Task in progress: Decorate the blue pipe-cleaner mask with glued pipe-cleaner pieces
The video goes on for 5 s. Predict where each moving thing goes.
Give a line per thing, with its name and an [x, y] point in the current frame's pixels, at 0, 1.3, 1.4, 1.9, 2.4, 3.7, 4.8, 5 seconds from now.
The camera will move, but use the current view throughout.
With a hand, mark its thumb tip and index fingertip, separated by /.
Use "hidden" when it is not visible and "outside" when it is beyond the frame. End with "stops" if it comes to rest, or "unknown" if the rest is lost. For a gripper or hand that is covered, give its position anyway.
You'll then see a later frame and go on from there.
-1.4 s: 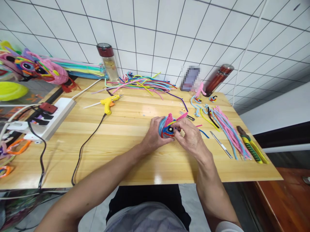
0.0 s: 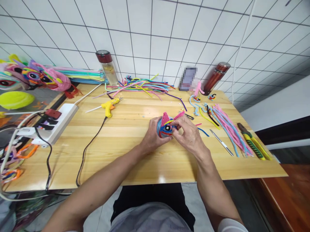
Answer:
right hand: [174, 127]/[170, 126] [170, 128]/[166, 128] [171, 128]/[167, 127] [172, 133]/[168, 132] [171, 133]/[167, 132] [174, 134]/[169, 132] stops

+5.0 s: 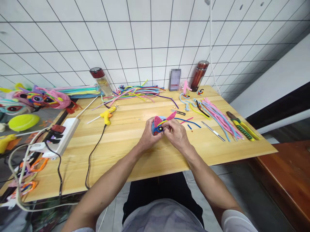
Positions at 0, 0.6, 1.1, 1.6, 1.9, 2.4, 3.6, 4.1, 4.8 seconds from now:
right hand: [167, 129]/[161, 127] [165, 128]/[159, 127] [166, 127]/[161, 127] [165, 127]/[160, 128] [168, 125]/[162, 125] [167, 126]/[161, 126] [167, 127]/[162, 128] [166, 126]/[161, 126] [151, 141]/[144, 145]

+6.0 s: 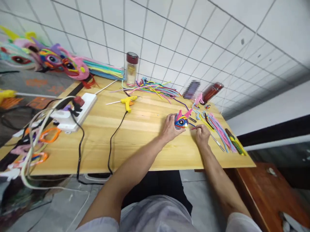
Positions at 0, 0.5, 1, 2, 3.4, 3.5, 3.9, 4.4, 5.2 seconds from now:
left hand: [183, 130]/[178, 115] [181, 129]/[174, 118] [182, 130]/[172, 119] [182, 129]/[173, 119] [183, 130]/[173, 120] [183, 130]/[172, 120] [182, 131]/[172, 119] [183, 133]/[175, 119] [183, 134]/[176, 118]
right hand: [198, 127]/[195, 128] [208, 124]/[204, 122] [215, 117]/[211, 114] [193, 128]/[193, 128] [195, 123]/[194, 122] [194, 123]/[192, 123] [200, 124]/[197, 124] [214, 144]/[212, 142] [209, 147]/[204, 147]

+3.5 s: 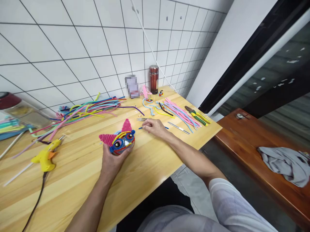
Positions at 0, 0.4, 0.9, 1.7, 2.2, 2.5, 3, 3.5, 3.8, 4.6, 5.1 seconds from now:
right hand: [144, 127]/[143, 127] [150, 124]/[146, 127] [167, 142]/[166, 140] [168, 145]/[166, 145] [132, 142]/[132, 141] [131, 142]/[131, 141] [131, 143]/[129, 142] [132, 143]/[126, 145] [131, 143]/[125, 146] [129, 146]/[120, 147] [128, 145]/[120, 146]

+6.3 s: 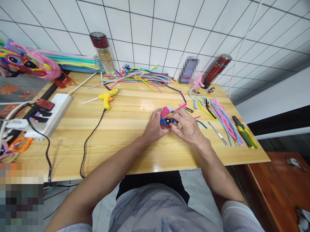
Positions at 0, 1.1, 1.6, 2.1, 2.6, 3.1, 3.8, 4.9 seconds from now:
right hand: [172, 122]/[167, 119] [172, 123]/[167, 120] [173, 122]/[168, 119] [174, 122]/[168, 119] [185, 124]/[182, 123] [184, 126]/[179, 123] [174, 125]/[168, 118] [207, 134]/[203, 133]

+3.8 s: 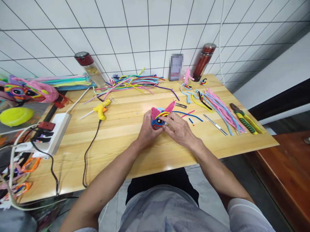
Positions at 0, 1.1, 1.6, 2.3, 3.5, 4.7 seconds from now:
right hand: [165, 125]/[157, 119] [201, 128]/[198, 127] [192, 121]/[191, 122] [200, 119]/[196, 119] [207, 117]/[202, 115] [194, 120]/[192, 120]

